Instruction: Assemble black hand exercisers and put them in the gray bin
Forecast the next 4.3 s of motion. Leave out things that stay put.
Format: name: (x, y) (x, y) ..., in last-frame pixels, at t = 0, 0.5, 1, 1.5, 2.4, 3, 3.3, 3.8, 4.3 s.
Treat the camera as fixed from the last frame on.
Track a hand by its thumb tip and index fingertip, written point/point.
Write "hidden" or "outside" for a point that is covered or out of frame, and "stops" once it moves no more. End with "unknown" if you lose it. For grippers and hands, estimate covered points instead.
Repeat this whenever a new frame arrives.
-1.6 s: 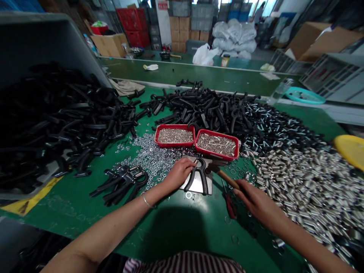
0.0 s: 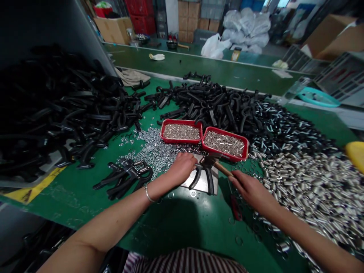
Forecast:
wooden-handled hammer: (227, 174) (239, 186) (228, 186) (237, 204) stops
black hand exerciser: (204, 174) (204, 172) (139, 186) (141, 194) stops
short black exerciser handle: (86, 158) (86, 158) (86, 158) (82, 165) (128, 148) (131, 144) stops
silver coil spring: hidden hidden hidden hidden (268, 189) (240, 172) (216, 175) (217, 179) (221, 176)
left hand: (195, 165)/(195, 164) (199, 180)/(193, 174) (129, 197)/(129, 188) (85, 169)/(93, 160) (153, 148)/(152, 148) (213, 174)/(211, 171) (214, 174)/(213, 170) (215, 181)/(213, 180) (216, 182)/(220, 181)
right hand: (229, 177)/(227, 177) (236, 192)/(236, 186) (228, 190)/(229, 181) (243, 198)/(239, 193) (266, 191)/(261, 188) (243, 174)/(241, 171) (221, 178)/(218, 176) (224, 178)/(218, 179) (226, 174)/(218, 177)

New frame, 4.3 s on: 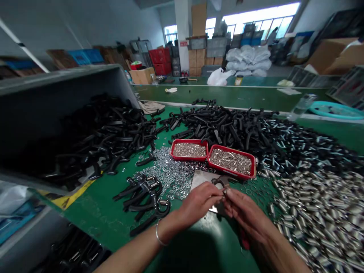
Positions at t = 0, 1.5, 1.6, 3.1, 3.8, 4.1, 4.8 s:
short black exerciser handle: (146, 160) (208, 196) (208, 196) (196, 185) (204, 187) (202, 185) (197, 185)
silver coil spring: (225, 193) (226, 177) (217, 179) (196, 171) (203, 171) (199, 168) (192, 167)
left hand: (219, 198)/(224, 198) (219, 193)/(221, 181) (222, 194)/(225, 185) (202, 171)/(206, 174) (208, 173)/(212, 175) (205, 169)/(207, 173) (200, 166)/(200, 169)
right hand: (228, 190)/(222, 195) (221, 179)/(220, 177) (220, 175)/(218, 176) (207, 200)/(206, 199) (210, 187)/(212, 184) (240, 181)/(236, 175) (265, 169)/(263, 166)

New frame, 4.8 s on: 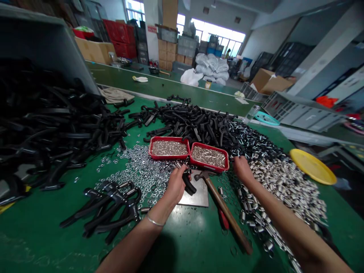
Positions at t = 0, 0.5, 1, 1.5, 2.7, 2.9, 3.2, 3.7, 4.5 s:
wooden-handled hammer: (222, 206) hidden hidden hidden hidden hidden hidden (208, 181) (241, 224)
short black exerciser handle: (188, 184) (194, 188) (196, 190) (198, 187) (197, 187) (197, 187) (197, 186) (189, 189) (193, 186)
silver coil spring: (179, 165) (187, 168) (192, 168) (194, 169) (195, 170) (196, 169) (196, 169) (190, 172) (201, 183)
left hand: (188, 164)/(186, 168) (197, 167)/(197, 172) (198, 170)/(199, 174) (199, 172)/(198, 175) (199, 173)/(197, 177) (199, 174)/(197, 177) (199, 173)/(197, 177) (195, 178)/(192, 181) (203, 156)/(203, 158)
right hand: (235, 162)/(233, 160) (213, 180)/(211, 175) (206, 186)/(207, 179) (204, 180)/(204, 188) (201, 185)/(200, 193) (200, 186)/(198, 191) (202, 188)/(200, 188) (210, 198)/(212, 194) (250, 227)/(245, 225)

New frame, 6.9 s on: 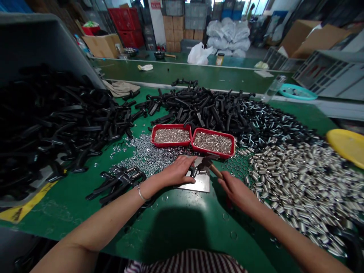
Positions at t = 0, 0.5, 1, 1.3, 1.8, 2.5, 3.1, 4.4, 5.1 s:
wooden-handled hammer: (223, 178) (235, 190) stops
short black exerciser handle: (193, 174) (199, 173) (200, 182) (205, 180) (202, 184) (204, 199) (201, 205) (193, 185) (193, 185)
long curved black exerciser handle: hidden hidden hidden (157, 105) (184, 162) (190, 178) (193, 186) (184, 173) (189, 165)
silver coil spring: (202, 172) (207, 167) (208, 165) (211, 163) (206, 164) (204, 170) (210, 181) hidden hidden
left hand: (195, 181)/(199, 157) (204, 182)/(198, 163) (162, 116)/(165, 115) (167, 114)/(168, 111) (184, 156)/(186, 155) (199, 174)/(198, 185) (205, 198)/(193, 187) (205, 137)/(203, 138) (193, 166)/(192, 168)
right hand: (220, 179)/(218, 178) (209, 167)/(199, 169) (208, 163)/(203, 166) (213, 159)/(206, 165) (209, 164)/(205, 167) (205, 173)/(205, 176) (205, 187)/(202, 190) (212, 137)/(212, 139) (202, 158)/(203, 162)

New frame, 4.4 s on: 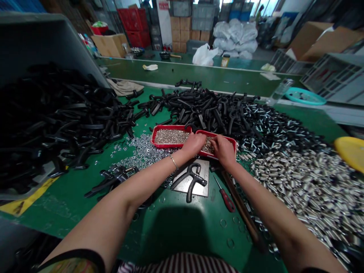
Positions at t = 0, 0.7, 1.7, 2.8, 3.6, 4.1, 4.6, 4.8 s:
wooden-handled hammer: (239, 203) (239, 203) (239, 203) (228, 186) (260, 187) (264, 197) stops
red-handled screwdriver: (226, 198) (226, 198) (226, 198) (226, 198) (226, 198) (229, 199) (218, 158) (209, 159)
short black exerciser handle: (192, 189) (192, 189) (200, 183) (198, 183) (197, 185) (197, 190) (198, 185) (199, 186)
long curved black exerciser handle: (183, 177) (189, 169) (192, 168) (191, 173) (185, 175) (192, 167) (188, 170) (189, 173)
left hand: (205, 141)/(203, 141) (192, 170)/(191, 172) (199, 187)/(197, 174) (193, 185)/(193, 167) (185, 173)/(184, 162) (199, 189)/(205, 180) (191, 174)/(191, 166) (191, 177)/(190, 167)
right hand: (213, 141)/(213, 143) (202, 162)/(202, 166) (200, 164)/(202, 165) (225, 190)/(224, 185) (245, 190)/(245, 185) (223, 197)/(219, 192) (212, 157)/(212, 158) (206, 157)/(207, 160)

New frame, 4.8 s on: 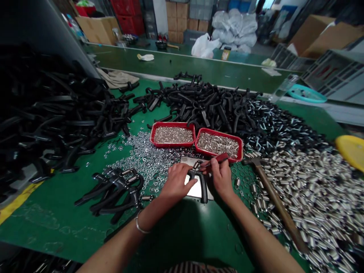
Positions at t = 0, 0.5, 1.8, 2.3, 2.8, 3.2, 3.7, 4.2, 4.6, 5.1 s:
red-handled screwdriver: (216, 160) (214, 160) (203, 160) (216, 164) (197, 158) (218, 162) (200, 170) (219, 194) (230, 195) (230, 195)
long curved black exerciser handle: (192, 174) (191, 174) (190, 175) (190, 176) (189, 177) (189, 177) (188, 175) (189, 178) (187, 182) (187, 182)
left hand: (196, 180)/(194, 169) (195, 179)/(194, 169) (194, 182)/(192, 169) (194, 182)/(192, 168) (194, 182)/(191, 169) (192, 182)/(191, 169) (193, 182)/(191, 171) (193, 185)/(192, 169) (164, 133)/(166, 136) (165, 133)/(168, 134)
right hand: (213, 158)/(213, 161) (211, 159)/(212, 162) (200, 157)/(202, 160) (210, 165)/(212, 164) (193, 164)/(196, 161) (213, 160)/(214, 160) (195, 174)/(196, 172) (221, 187)/(211, 181) (200, 150)/(197, 148) (182, 134)/(182, 135)

